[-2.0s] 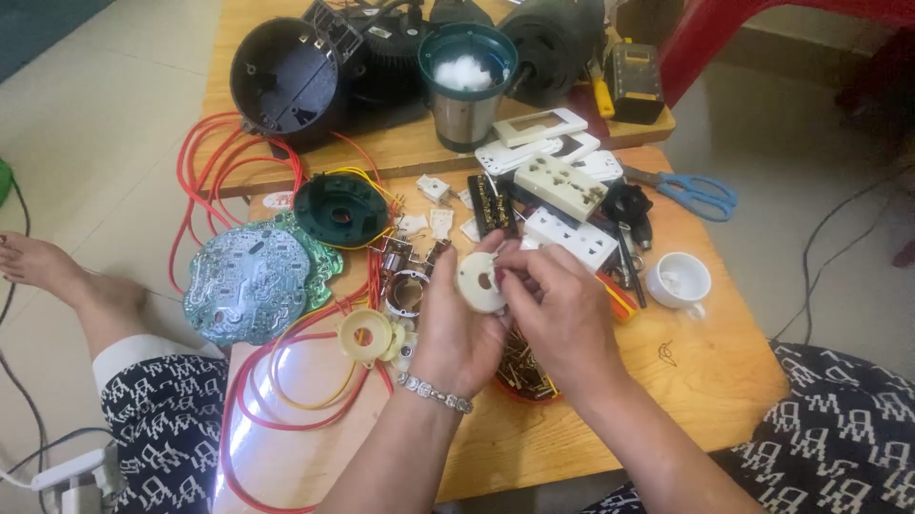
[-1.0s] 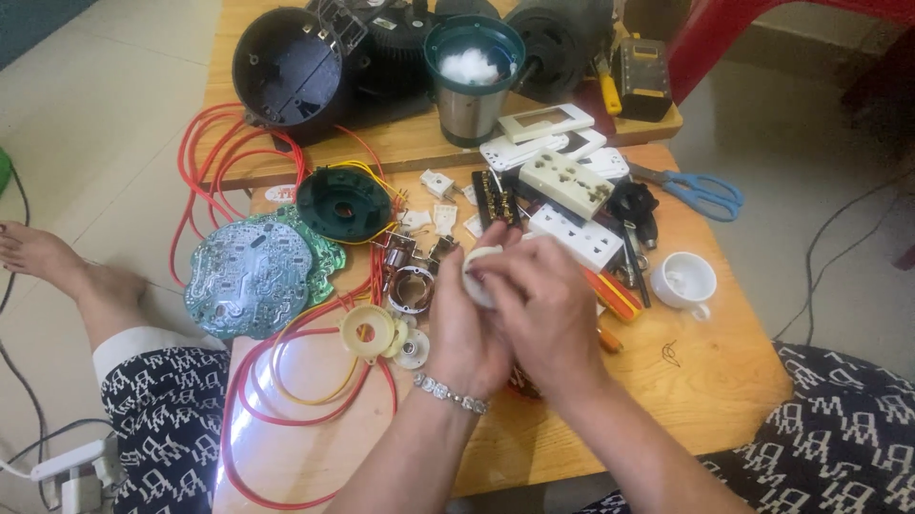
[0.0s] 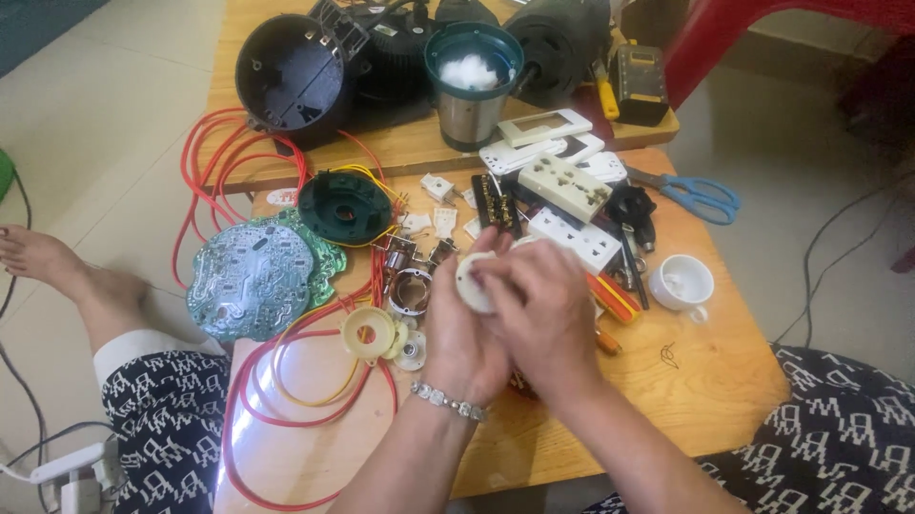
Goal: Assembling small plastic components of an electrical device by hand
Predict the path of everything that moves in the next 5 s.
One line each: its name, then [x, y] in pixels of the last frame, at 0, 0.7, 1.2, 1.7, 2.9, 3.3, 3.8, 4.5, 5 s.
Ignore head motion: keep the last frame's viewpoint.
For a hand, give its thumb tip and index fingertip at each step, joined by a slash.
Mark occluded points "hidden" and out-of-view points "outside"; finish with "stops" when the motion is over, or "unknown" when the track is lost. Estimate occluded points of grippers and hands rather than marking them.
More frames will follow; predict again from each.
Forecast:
cream plastic disc with center hole: [479, 281] [478, 282] [483, 288] [482, 310] [464, 350] [463, 353] [462, 360] [469, 362] [462, 354]
small white cotton wad: hidden [500, 265] [496, 266] [500, 287] [478, 341] [475, 343] [473, 346] [480, 341] hidden
left hand: [447, 258]/[491, 232] [444, 251]/[488, 227] [446, 260]/[491, 234] [440, 278]/[491, 247] [425, 312]/[471, 288] [430, 318]/[469, 291] [428, 325]/[468, 295] [430, 333]/[467, 291] [411, 328]/[462, 287]
right hand: [482, 275]/[477, 270] [507, 270]/[498, 265] [506, 274]/[498, 271] [513, 298]/[504, 292] [489, 352]/[483, 343] [490, 356]/[480, 345] [485, 356]/[480, 349] [487, 355]/[486, 346] [473, 359]/[476, 350]

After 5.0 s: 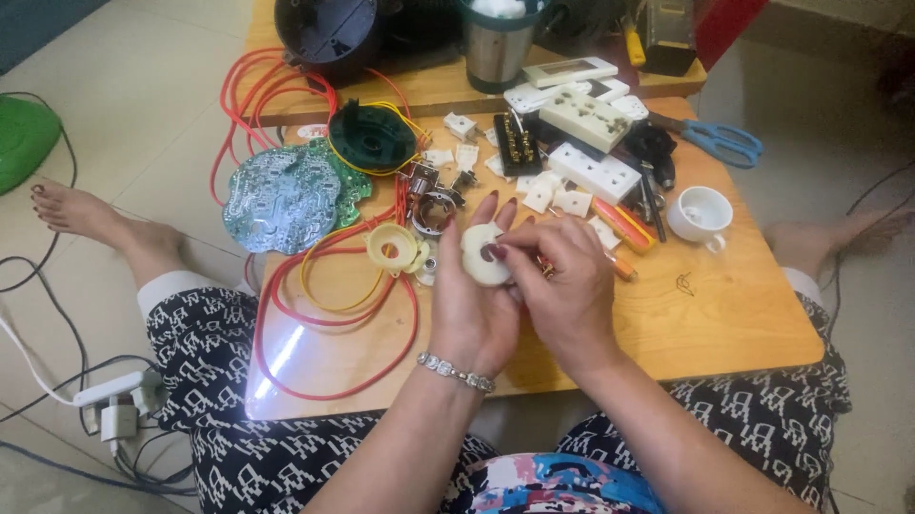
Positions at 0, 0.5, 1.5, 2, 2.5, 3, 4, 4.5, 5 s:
cream plastic disc with center hole: [486, 254] [498, 265] [473, 260] [497, 258] [513, 244] [506, 248] [515, 259] [507, 262] [504, 258]
left hand: [441, 221]/[487, 195] [458, 229]/[505, 206] [444, 222]/[474, 212] [477, 206]/[488, 225] [532, 251]/[520, 241] [520, 261]/[524, 245] [526, 269]/[530, 255] [525, 267]/[524, 255] [521, 257]/[520, 262]
right hand: [498, 247]/[501, 238] [506, 237]/[508, 231] [521, 255]/[521, 251] [520, 246]/[511, 239] [545, 220]/[545, 223] [527, 242]/[521, 225] [527, 233]/[522, 224] [522, 240]/[514, 233] [524, 245]/[521, 238]

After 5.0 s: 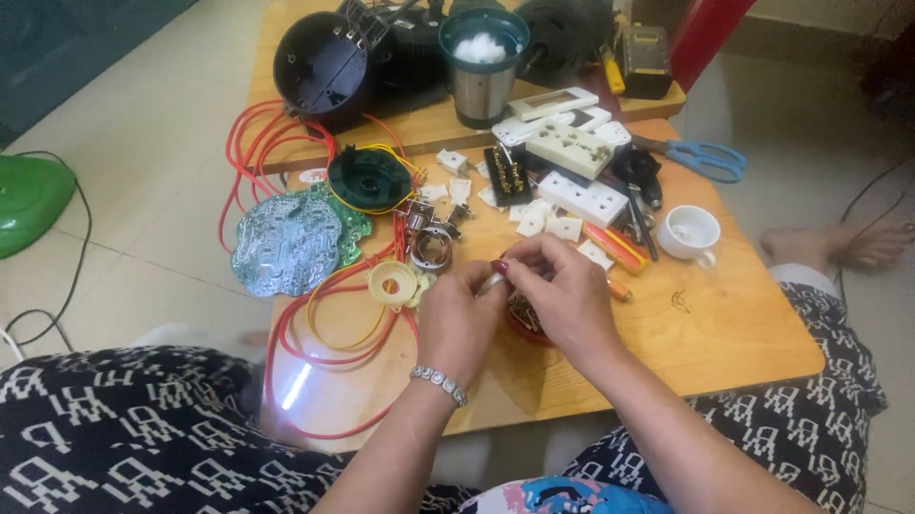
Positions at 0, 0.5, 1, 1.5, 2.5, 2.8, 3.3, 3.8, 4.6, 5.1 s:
cream plastic disc with center hole: [492, 281] [498, 260] [503, 262] [502, 266] [496, 264] [496, 262] [483, 264] [473, 268] [484, 261] [475, 255]
left hand: [508, 280]/[508, 284] [505, 271]/[503, 256] [504, 276]/[507, 262] [505, 277]/[508, 262] [502, 275]/[500, 260] [502, 277]/[498, 253] [484, 277]/[479, 260] [485, 272]/[481, 264] [493, 268]/[486, 265] [485, 263]/[482, 256]
right hand: [510, 268]/[507, 262] [537, 261]/[530, 238] [531, 263]/[529, 222] [532, 268]/[515, 248] [519, 253]/[509, 239] [519, 253]/[512, 240] [504, 250]/[499, 241] [486, 263]/[478, 250] [510, 248]/[503, 241] [489, 246]/[487, 239]

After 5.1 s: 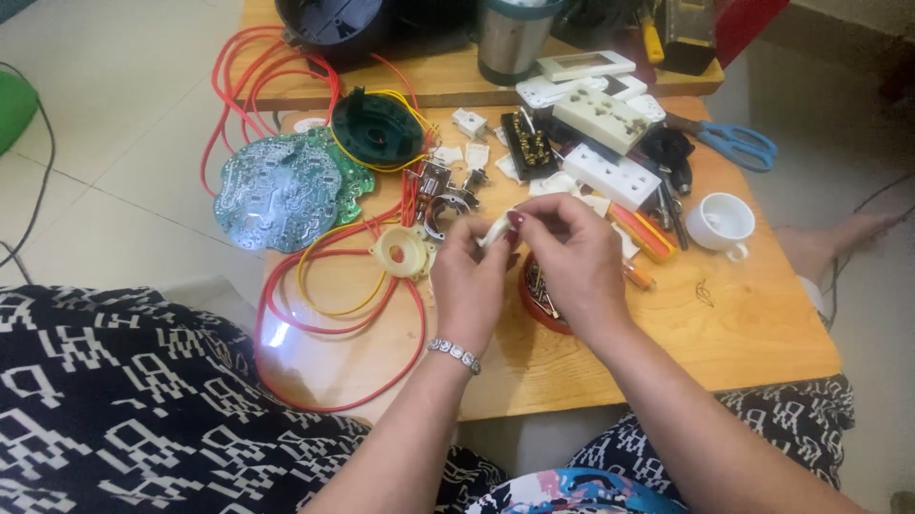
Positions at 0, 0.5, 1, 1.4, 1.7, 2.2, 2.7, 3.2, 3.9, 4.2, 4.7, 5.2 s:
cream plastic disc with center hole: [496, 230] [516, 241] [511, 237] [508, 226] [519, 233] [515, 242] [536, 243] [519, 223] stops
small white cotton wad: hidden hidden hidden hidden hidden hidden [541, 198] [545, 205] [535, 210] [532, 210] [529, 215] [538, 209]
left hand: [507, 239]/[504, 231] [501, 229]/[511, 225] [489, 220]/[508, 229] [480, 222]/[494, 224] [492, 217]/[509, 226] [494, 227]/[510, 234] [530, 231]/[517, 218] [522, 233]/[512, 214] [528, 240]/[520, 228] [526, 239]/[518, 229] [527, 243]/[518, 230] [529, 246]/[526, 234]
right hand: [517, 221]/[515, 213] [524, 229]/[519, 221] [512, 232]/[510, 222] [521, 243]/[518, 234] [528, 220]/[528, 212] [520, 224]/[520, 220] [541, 210]/[544, 196] [549, 222]/[552, 192] [547, 223]/[540, 198] [544, 223]/[550, 192] [540, 229]/[544, 196] [552, 218]/[555, 184]

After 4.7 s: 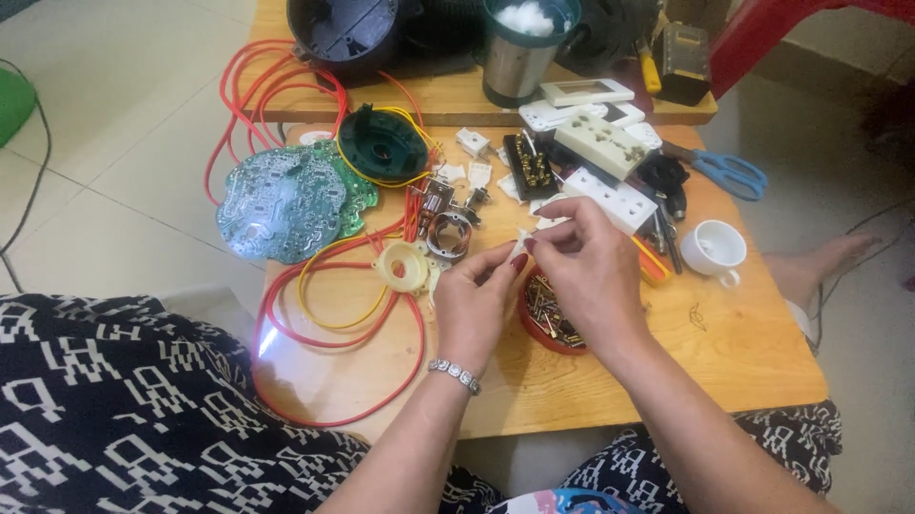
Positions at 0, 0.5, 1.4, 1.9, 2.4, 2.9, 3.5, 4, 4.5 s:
cream plastic disc with center hole: [518, 248] [521, 247] [506, 246] [500, 251] [501, 256] [513, 255] [512, 255] [514, 262] [511, 268]
left hand: [522, 263]/[515, 249] [525, 266]/[522, 254] [517, 255]/[512, 247] [512, 262]/[508, 254] [518, 255]/[496, 226] [522, 253]/[508, 237] [518, 255]/[509, 241] [522, 265]/[515, 248] [517, 265]/[509, 253]
right hand: [536, 249]/[540, 218] [548, 239]/[552, 207] [545, 245]/[546, 216] [531, 240]/[533, 203] [537, 244]/[536, 215] [557, 232]/[552, 200] [553, 237]/[541, 220] [561, 246]/[544, 234] [557, 252]/[542, 235]

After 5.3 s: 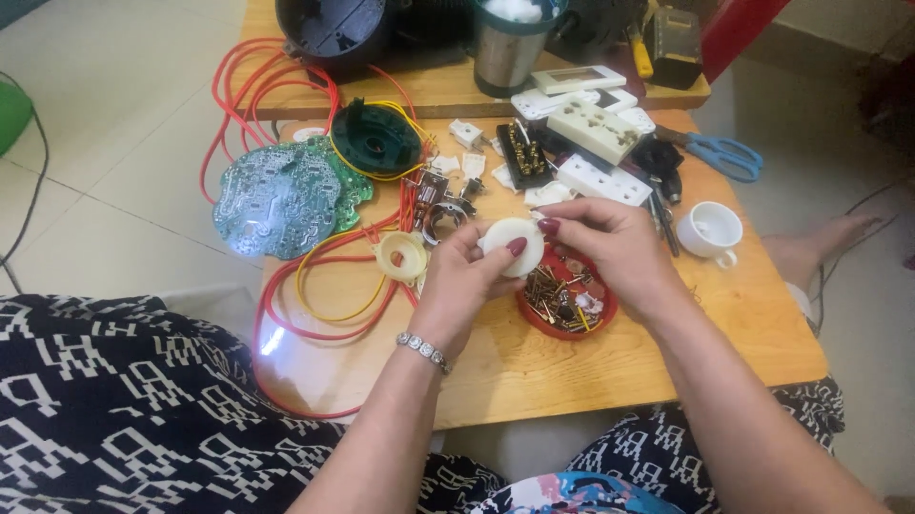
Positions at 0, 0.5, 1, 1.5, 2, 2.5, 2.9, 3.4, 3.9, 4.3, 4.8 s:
cream plastic disc with center hole: [512, 247] [508, 241] [504, 243] [512, 245] [532, 263] [531, 254] [524, 253] [520, 240] [505, 222] [524, 226] [525, 238]
small white cotton wad: [539, 218] [535, 227] [526, 229] [535, 225] [542, 227] [562, 221] hidden hidden hidden hidden hidden
left hand: [518, 246]/[510, 231] [516, 249]/[510, 229] [506, 254]/[514, 238] [510, 255]/[522, 243] [539, 263]/[531, 248] [546, 254]/[533, 242] [542, 251]/[517, 233] [493, 196]/[506, 219] [512, 200]/[498, 186] [554, 234]/[522, 181] [499, 189]/[513, 183]
right hand: [553, 228]/[545, 211] [551, 233]/[542, 220] [540, 234]/[535, 226] [547, 232]/[544, 222] [552, 235]/[546, 230] [570, 214]/[559, 220] [552, 231]/[537, 229] [530, 227]/[525, 223] [527, 240]/[527, 238] [548, 239]/[550, 258] [556, 225]/[556, 250]

